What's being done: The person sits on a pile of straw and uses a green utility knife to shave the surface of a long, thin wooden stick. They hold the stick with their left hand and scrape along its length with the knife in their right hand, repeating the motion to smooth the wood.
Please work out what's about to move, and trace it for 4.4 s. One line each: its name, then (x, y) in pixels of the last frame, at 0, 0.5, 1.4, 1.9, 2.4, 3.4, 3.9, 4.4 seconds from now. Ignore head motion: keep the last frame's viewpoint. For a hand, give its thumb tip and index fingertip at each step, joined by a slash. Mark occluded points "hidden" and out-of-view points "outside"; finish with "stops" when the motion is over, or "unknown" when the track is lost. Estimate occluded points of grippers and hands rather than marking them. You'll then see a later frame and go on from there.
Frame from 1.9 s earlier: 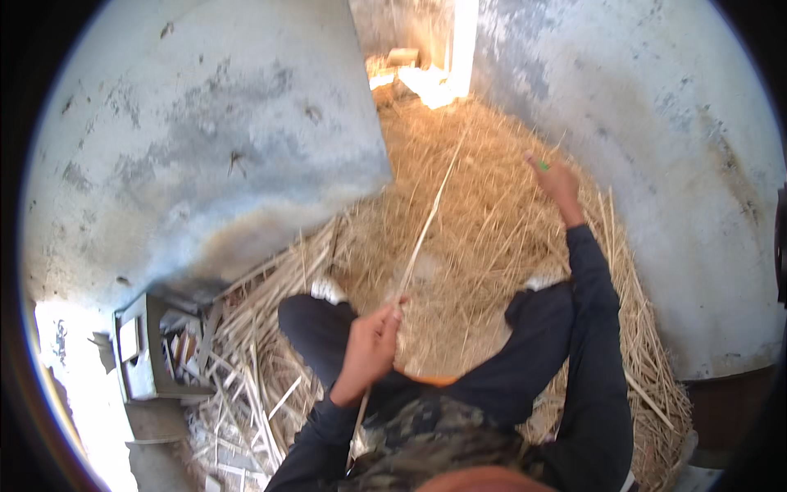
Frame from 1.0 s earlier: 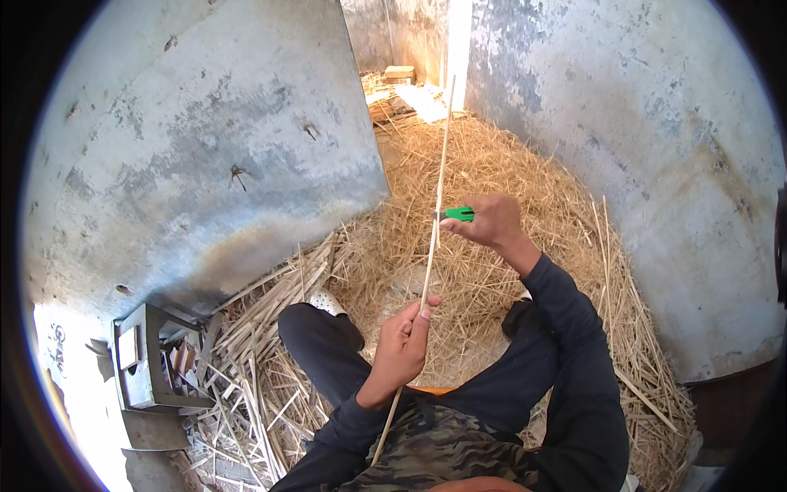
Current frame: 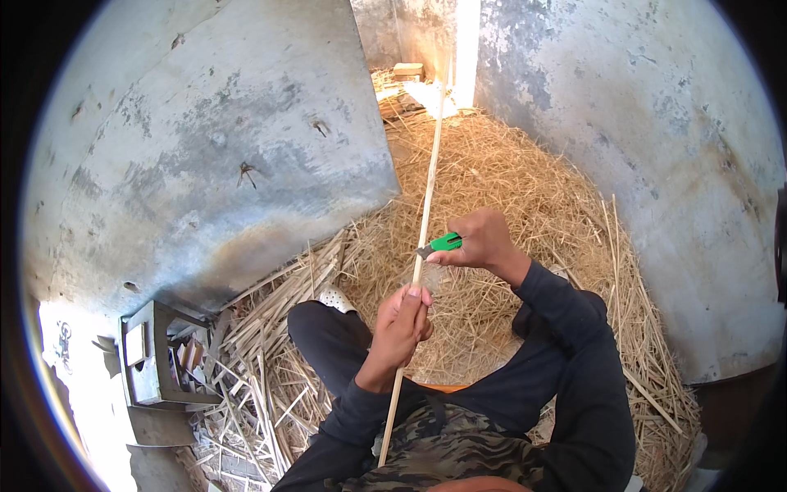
green utility knife: (445, 242) (459, 198) (485, 212) (451, 238) (459, 217) (474, 213) (482, 211) (459, 236)
long thin wooden stick: (419, 261) (426, 257) (443, 286) (410, 271) (430, 279) (426, 297) (440, 256) (438, 263)
left hand: (413, 287)/(429, 302) (423, 284)/(434, 299) (436, 299)/(444, 315) (407, 294)/(419, 309) (422, 304)/(435, 320) (419, 327)/(425, 346) (431, 298)/(442, 314) (436, 304)/(445, 317)
right hand: (428, 265)/(467, 244) (442, 218)/(479, 205) (476, 230)/(498, 201) (441, 240)/(462, 258) (444, 232)/(478, 220) (502, 190)/(509, 196) (468, 222)/(495, 218) (444, 256)/(482, 239)

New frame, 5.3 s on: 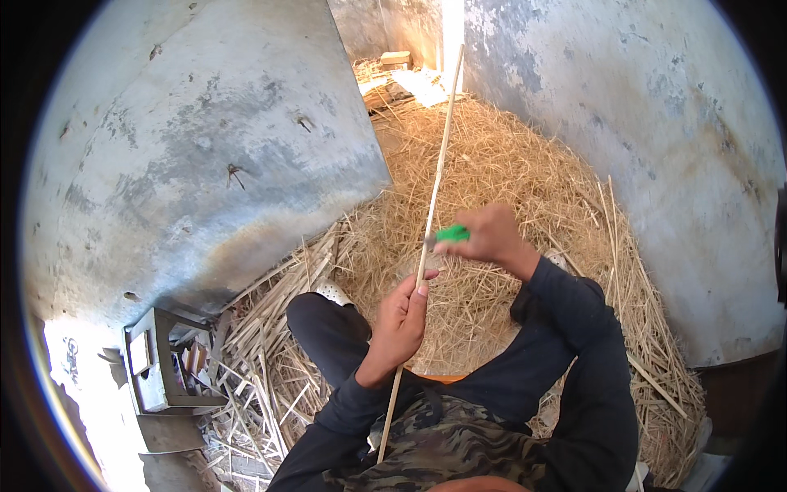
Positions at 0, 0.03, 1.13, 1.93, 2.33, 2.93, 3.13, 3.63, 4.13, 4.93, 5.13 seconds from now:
green utility knife: (451, 235) (455, 224) (446, 241) (469, 193) (466, 183) (445, 232) (448, 230) (560, 149) (535, 173) (559, 235) (633, 250)
long thin wooden stick: (424, 252) (424, 254) (422, 254) (429, 276) (430, 262) (419, 240) (426, 249) (417, 262) (388, 142) (540, 156) (625, 167)
left hand: (425, 286)/(436, 272) (425, 287)/(436, 274) (423, 290)/(420, 269) (428, 304)/(430, 284) (436, 297)/(447, 287) (415, 277)/(435, 268) (425, 283)/(441, 273) (411, 318)/(433, 315) (396, 157)/(417, 157) (400, 169)/(401, 149) (320, 278)/(320, 265)
right hand: (437, 255)/(473, 238) (440, 246)/(476, 232) (430, 257)/(469, 243) (448, 213)/(470, 211) (479, 171)/(499, 173) (434, 246)/(471, 232) (435, 239)/(470, 228) (542, 135)/(554, 167) (519, 161)/(537, 189) (543, 227)/(540, 226) (627, 250)/(629, 248)

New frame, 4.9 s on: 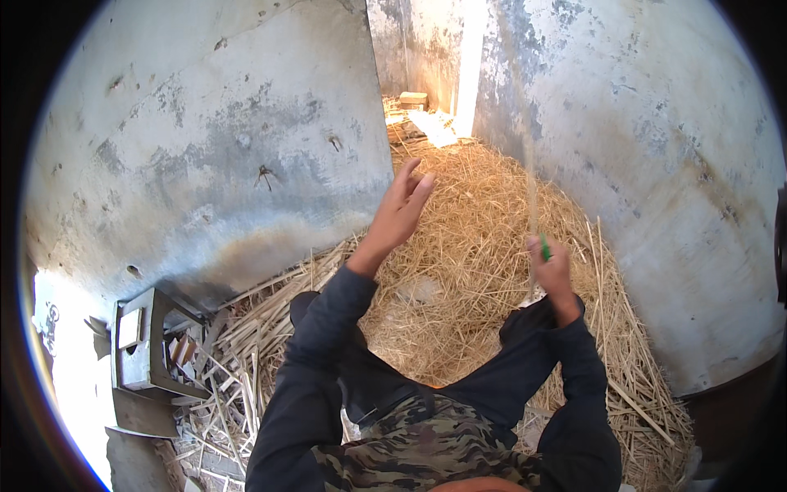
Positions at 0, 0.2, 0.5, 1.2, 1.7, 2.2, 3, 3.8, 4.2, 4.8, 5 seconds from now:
green utility knife: (545, 250) (613, 271) (624, 343) (614, 306) (616, 308) (616, 303) (616, 309) (617, 308) (615, 309) (608, 311) (608, 315)
long thin wooden stick: (531, 184) (607, 199) (620, 284) hidden hidden hidden hidden hidden hidden hidden hidden
left hand: (424, 180)/(424, 167) (340, 268)/(340, 259) (297, 360)/(300, 359) (349, 398)/(348, 402) (308, 425)/(293, 433) (307, 408)/(293, 415) (329, 416)/(324, 419) (314, 425)/(316, 428) (303, 437)/(308, 443) (340, 475)/(344, 480) (349, 472)/(351, 477)
right hand: (532, 242)/(529, 243) (607, 271)/(610, 270) (624, 347)/(628, 347) (600, 303)/(597, 308) (602, 309)/(597, 314) (598, 305)/(591, 309) (600, 308)/(592, 311) (599, 306)/(592, 308) (598, 307)/(591, 309) (594, 309)/(586, 310) (593, 312)/(585, 313)

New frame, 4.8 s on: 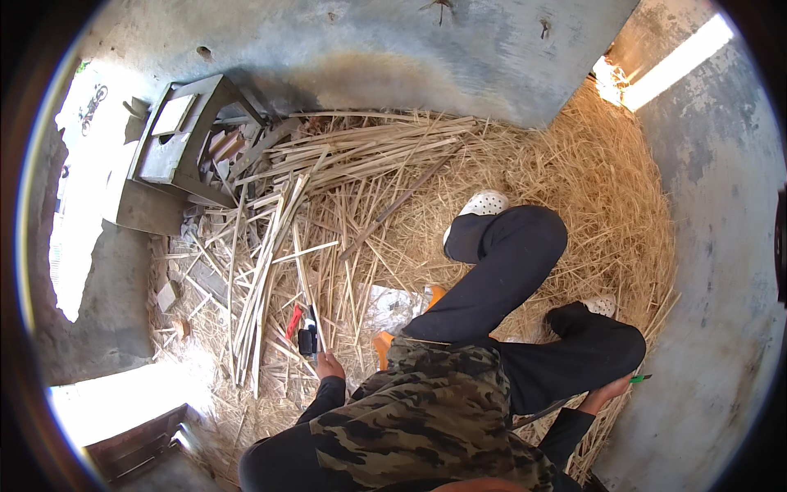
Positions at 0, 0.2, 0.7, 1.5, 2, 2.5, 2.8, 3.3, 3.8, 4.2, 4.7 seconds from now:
green utility knife: (637, 379) (635, 382) (634, 387) (634, 397) (640, 387) (641, 386) (638, 381) (656, 373) (729, 264) (747, 247) (670, 230)
wide flat bamboo strip: (269, 256) (269, 256) (269, 256) (269, 256) (292, 230) (314, 208) (330, 154) (755, 196) (692, 338) (668, 301) (624, 254)
left hand: (328, 350)/(328, 355) (337, 349)/(334, 354) (364, 255)/(362, 258) (419, 176)/(413, 166) (315, 202)/(298, 189) (349, 185)/(340, 183) (369, 117)/(364, 128) outside/(568, 71) (708, 220)/(662, 262) (591, 279)/(587, 285) (614, 244)/(602, 256)
right hand: (632, 368)/(625, 361) (629, 369)/(623, 362) (628, 375)/(621, 369) (620, 385)/(619, 379) (631, 379)/(626, 369) (635, 376)/(630, 366) (631, 369)/(625, 361) (650, 350)/(650, 344) (723, 237)/(711, 246) (740, 226)/(734, 232) (667, 228)/(658, 243)

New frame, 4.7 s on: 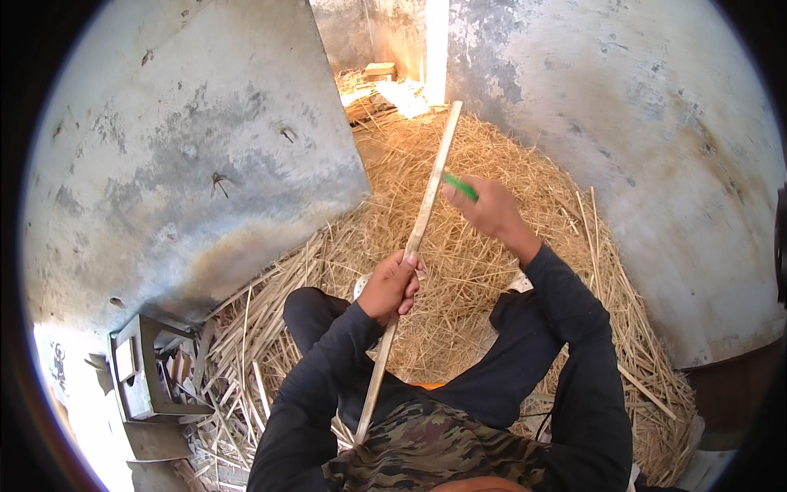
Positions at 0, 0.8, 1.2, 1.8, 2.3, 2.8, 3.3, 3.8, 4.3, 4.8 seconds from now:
green utility knife: (460, 187) (434, 262) (453, 219) (480, 184) (438, 245) (429, 247) (473, 183) (420, 275) (420, 274) (420, 258)
wide flat bamboo strip: (407, 261) (395, 303) (400, 310) (407, 317) (387, 284) (391, 285) (405, 308) (390, 297) stops
left hand: (414, 254)/(420, 269) (401, 284)/(410, 297) (401, 299)/(409, 311) (413, 328)/(420, 340) (380, 282)/(396, 298) (392, 281)/(402, 298) (404, 313)/(411, 329) (388, 302)/(400, 317) (383, 301)/(394, 317) (380, 296)/(391, 311)
right hand: (445, 192)/(467, 205) (423, 268)/(449, 260) (433, 237)/(462, 238) (481, 177)/(504, 194) (422, 254)/(452, 251) (413, 266)/(450, 248) (457, 186)/(484, 202) (406, 288)/(442, 275) (405, 294)/(439, 274) (406, 267)/(445, 247)

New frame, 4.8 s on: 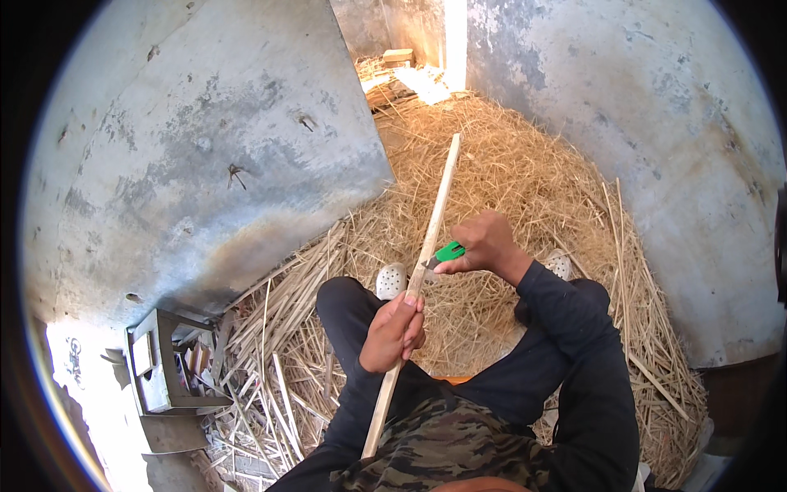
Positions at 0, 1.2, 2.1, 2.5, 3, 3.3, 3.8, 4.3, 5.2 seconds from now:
green utility knife: (449, 252) (461, 245) (531, 172) (462, 232) (440, 263) (449, 251) (452, 256) (502, 177) (462, 221)
wide flat bamboo strip: (413, 292) (428, 274) (424, 293) (423, 282) (415, 284) (421, 281) (423, 287) (440, 306) (417, 285)
left hand: (410, 294)/(421, 309) (426, 282)/(438, 296) (415, 303)/(428, 320) (415, 285)/(429, 302) (409, 279)/(415, 292) (415, 282)/(422, 294) (414, 292)/(419, 307) (428, 314)/(434, 333) (409, 288)/(419, 307)
right hand: (435, 262)/(474, 240) (445, 268)/(487, 244) (513, 164)/(531, 188) (447, 245)/(478, 240) (427, 281)/(464, 262) (442, 242)/(477, 232) (437, 271)/(470, 253) (482, 188)/(507, 198) (445, 240)/(478, 232)

